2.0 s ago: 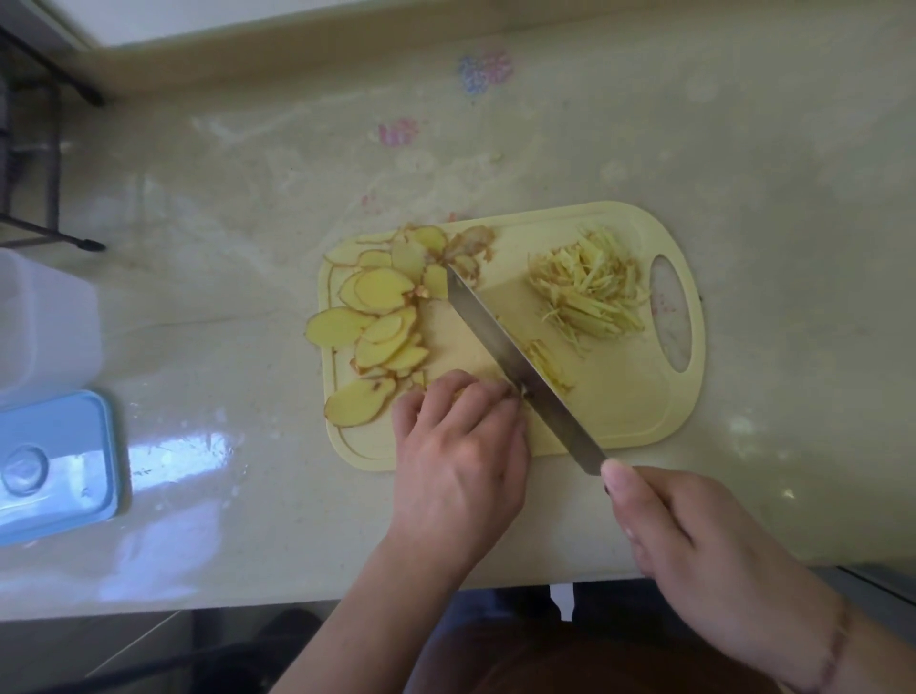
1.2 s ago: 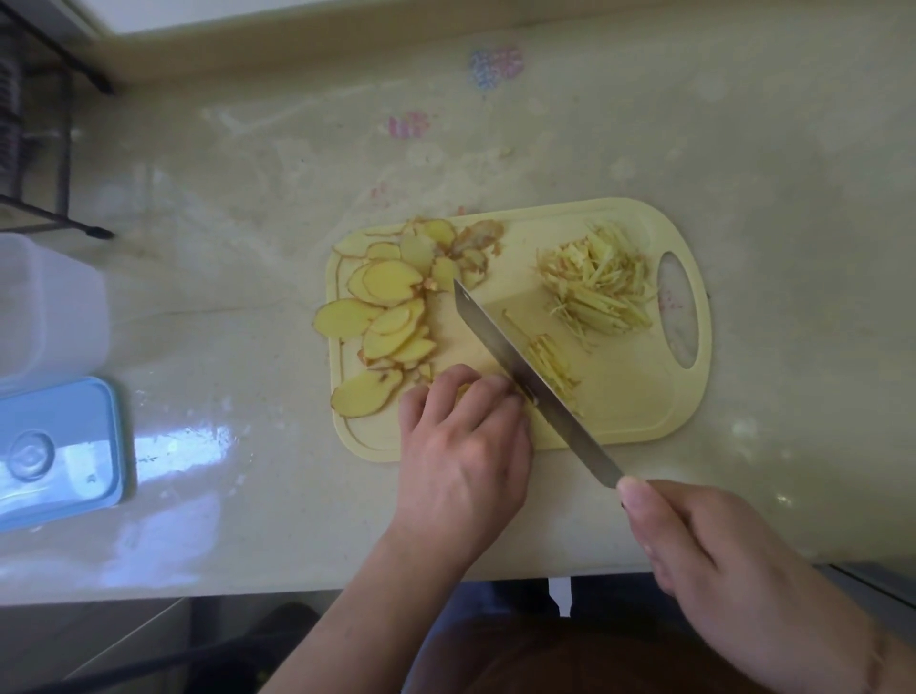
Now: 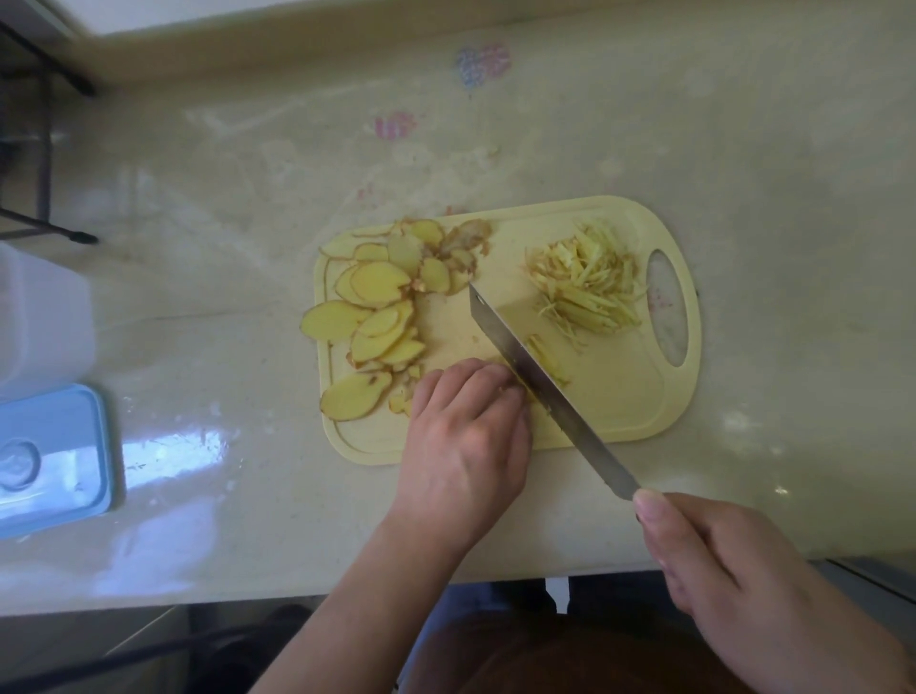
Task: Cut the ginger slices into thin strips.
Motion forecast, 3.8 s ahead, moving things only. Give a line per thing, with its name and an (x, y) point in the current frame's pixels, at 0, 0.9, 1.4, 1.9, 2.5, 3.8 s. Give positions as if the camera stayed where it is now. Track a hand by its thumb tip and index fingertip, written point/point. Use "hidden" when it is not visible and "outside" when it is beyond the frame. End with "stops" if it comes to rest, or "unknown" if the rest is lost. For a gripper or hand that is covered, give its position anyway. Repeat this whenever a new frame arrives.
kitchen knife: (570, 418) (590, 426) (603, 456) (641, 396) (602, 359) (665, 325)
small bunch of ginger strips: (544, 361) (544, 361) (543, 366) (621, 313) hidden hidden
stack of ginger slices: (379, 283) (379, 283) (379, 283) (379, 283) (379, 277) (536, 384)
left hand: (513, 397)/(512, 399) (484, 402)/(484, 401) (459, 406)/(464, 405) (463, 382)/(461, 378) (363, 302)/(367, 250) (542, 404)/(526, 319)
right hand: (661, 493)/(673, 543) (676, 507)/(696, 565) (694, 506)/(731, 574) (749, 425)/(802, 493) (678, 415)/(734, 491) (736, 370)/(774, 462)

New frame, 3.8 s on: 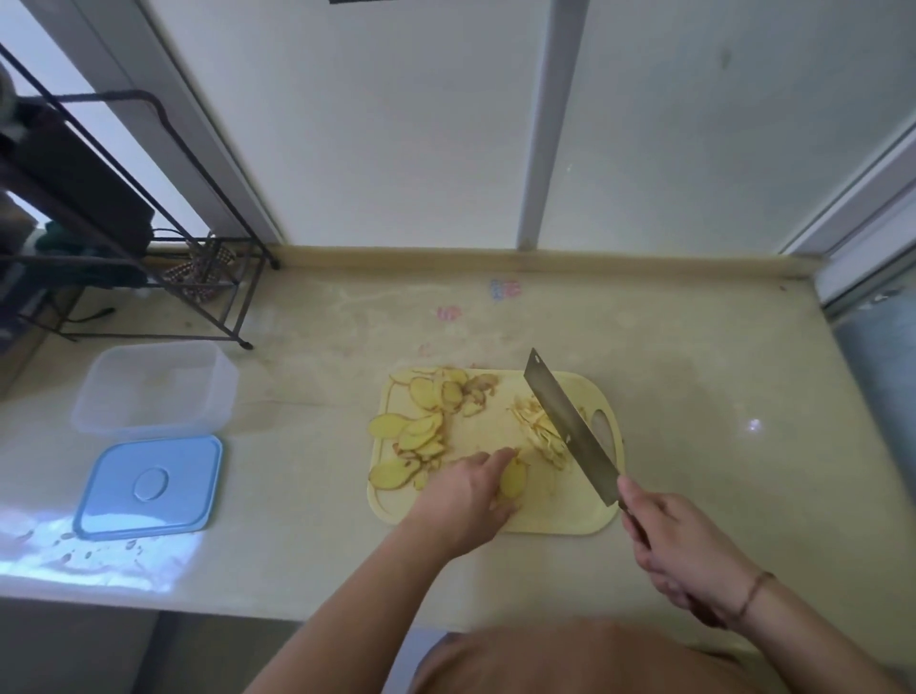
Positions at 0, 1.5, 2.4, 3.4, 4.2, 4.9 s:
kitchen knife: (582, 446) (572, 455) (569, 465) (563, 480) (547, 480) (545, 480)
left hand: (516, 495)/(512, 439) (412, 431)/(421, 414) (520, 501)/(510, 451) (508, 507)/(510, 455) (519, 491)/(509, 468) (511, 482)/(512, 464)
right hand: (616, 475)/(640, 535) (607, 484)/(632, 542) (606, 490)/(634, 547) (594, 516)/(620, 578) (582, 505)/(609, 560) (608, 517)/(601, 553)

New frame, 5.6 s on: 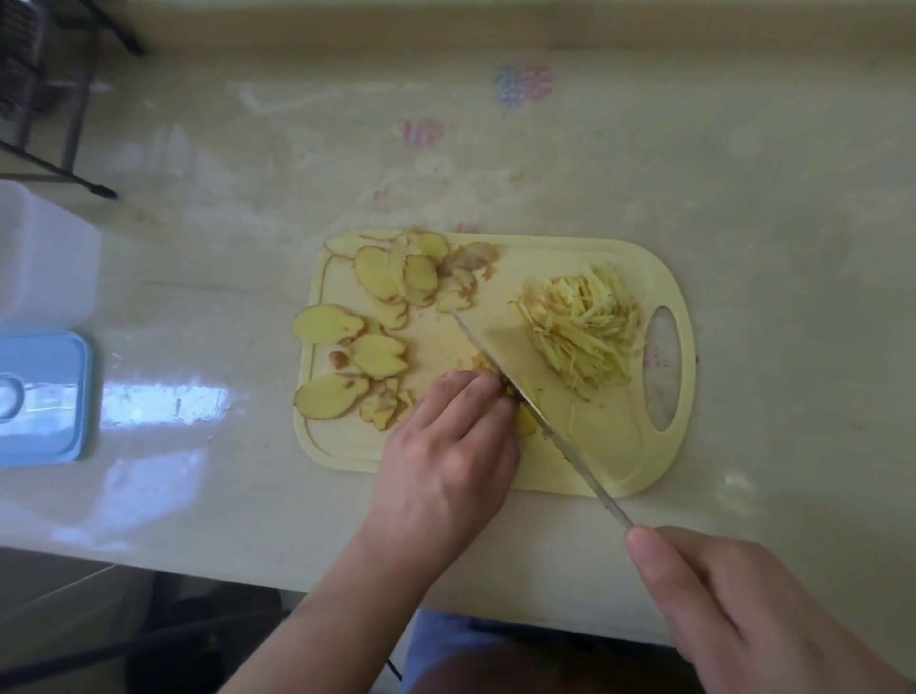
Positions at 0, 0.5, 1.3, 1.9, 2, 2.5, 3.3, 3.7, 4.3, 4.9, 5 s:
kitchen knife: (560, 442) (559, 436) (552, 422) (560, 450) (559, 449) (552, 435) (558, 428) (556, 442) stops
left hand: (500, 413)/(504, 400) (498, 409)/(502, 396) (498, 409)/(500, 399) (486, 405)/(499, 399) (489, 405)/(499, 399) (491, 404)/(496, 404) (470, 419)/(492, 408) (462, 413)/(489, 412) (463, 420)/(487, 409) (467, 416)/(487, 411) (468, 414)/(490, 411)
right hand: (675, 556)/(662, 572) (658, 498)/(655, 562) (635, 503)/(647, 539) (685, 570)/(662, 581) (681, 561)/(666, 575) (677, 530)/(647, 557) (647, 514)/(671, 553) (669, 535)/(674, 566) (697, 557)/(666, 566) (677, 539)/(679, 573) (685, 546)/(675, 570)

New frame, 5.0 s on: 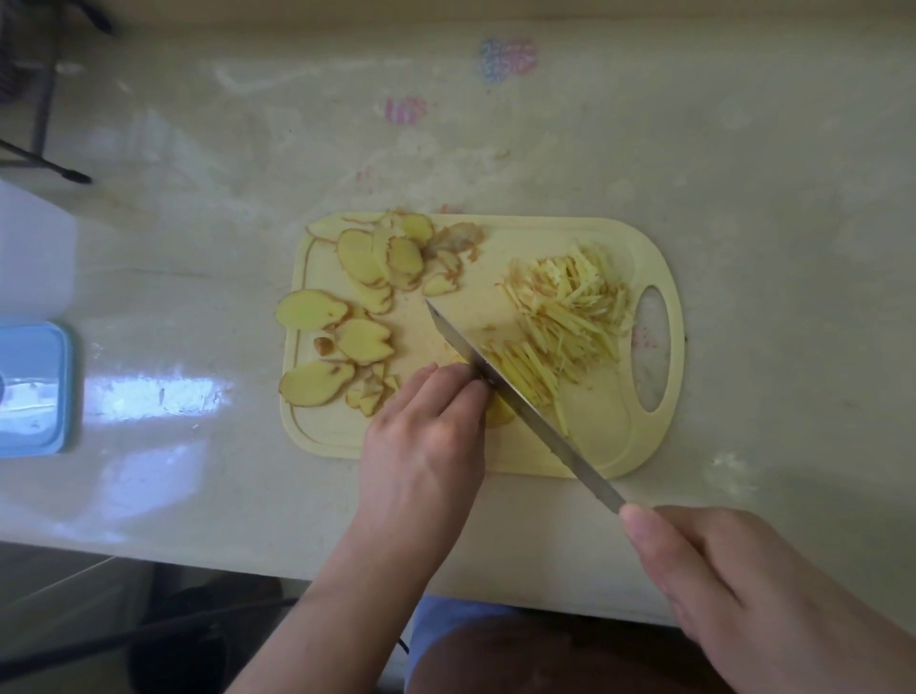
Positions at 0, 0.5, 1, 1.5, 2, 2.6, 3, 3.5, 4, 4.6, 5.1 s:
kitchen knife: (542, 428) (539, 427) (526, 416) (544, 437) (540, 435) (548, 441) (519, 413) (529, 429) (509, 409) (500, 405) (509, 424)
left hand: (456, 399)/(478, 395) (457, 401)/(474, 395) (453, 405)/(477, 393) (455, 401)/(477, 397) (464, 404)/(477, 406) (468, 401)/(472, 408) (467, 398)/(475, 405) (471, 408)/(482, 406) (474, 410)/(487, 406) (471, 413)/(482, 417) (467, 417)/(478, 420)
right hand: (667, 524)/(662, 549) (639, 514)/(659, 553) (616, 494)/(645, 547) (648, 520)/(655, 554) (647, 534)/(660, 564) (648, 531)/(679, 570) (597, 476)/(646, 543) (626, 522)/(666, 558) (588, 475)/(650, 548) (578, 466)/(633, 543) (585, 484)/(644, 572)

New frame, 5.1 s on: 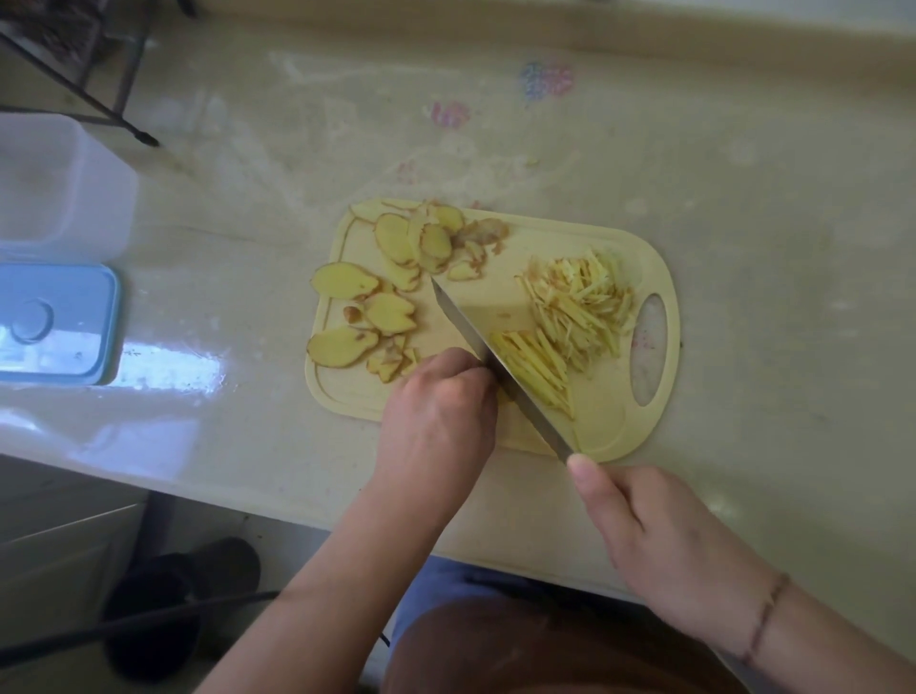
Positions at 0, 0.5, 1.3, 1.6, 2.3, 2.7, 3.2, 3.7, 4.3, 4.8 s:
kitchen knife: (517, 392) (530, 403) (527, 402) (510, 387) (501, 381) (513, 406) (516, 392) (503, 392) (487, 390) (496, 391)
right hand: (580, 443)/(623, 534) (601, 476)/(647, 550) (598, 481)/(650, 547) (573, 434)/(614, 524) (561, 435)/(605, 519) (580, 481)/(633, 552) (579, 459)/(627, 531) (570, 468)/(617, 543) (547, 455)/(596, 530) (559, 455)/(600, 539)

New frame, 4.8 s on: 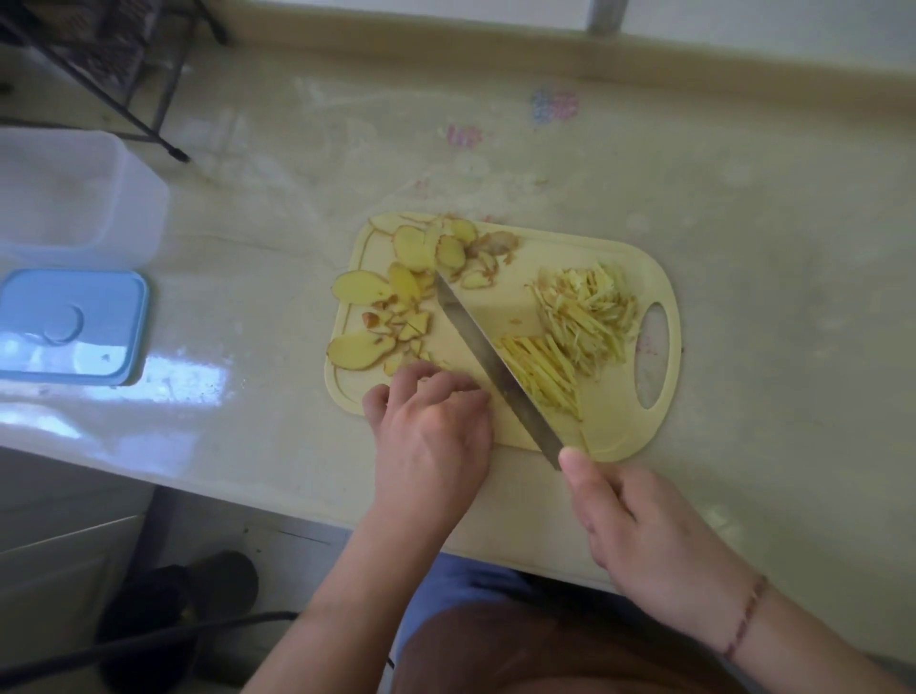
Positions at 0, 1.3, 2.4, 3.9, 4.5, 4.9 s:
kitchen knife: (511, 389) (613, 428) (586, 408) (567, 372) (563, 362) (548, 367)
stack of ginger slices: (542, 372) (554, 324) hidden hidden hidden hidden
oval ginger slice: (361, 288) (361, 288) (361, 288) (356, 276) (406, 270) (402, 282)
left hand: (478, 405)/(482, 406) (400, 333)/(416, 313) (576, 354)/(586, 347) (337, 273)/(342, 262) (374, 278)/(420, 257) (389, 290)/(394, 275)
right hand: (572, 446)/(610, 531) (701, 507)/(722, 518) (581, 464)/(639, 432) (603, 410)/(621, 498) (601, 404)/(616, 493) (586, 409)/(604, 499)

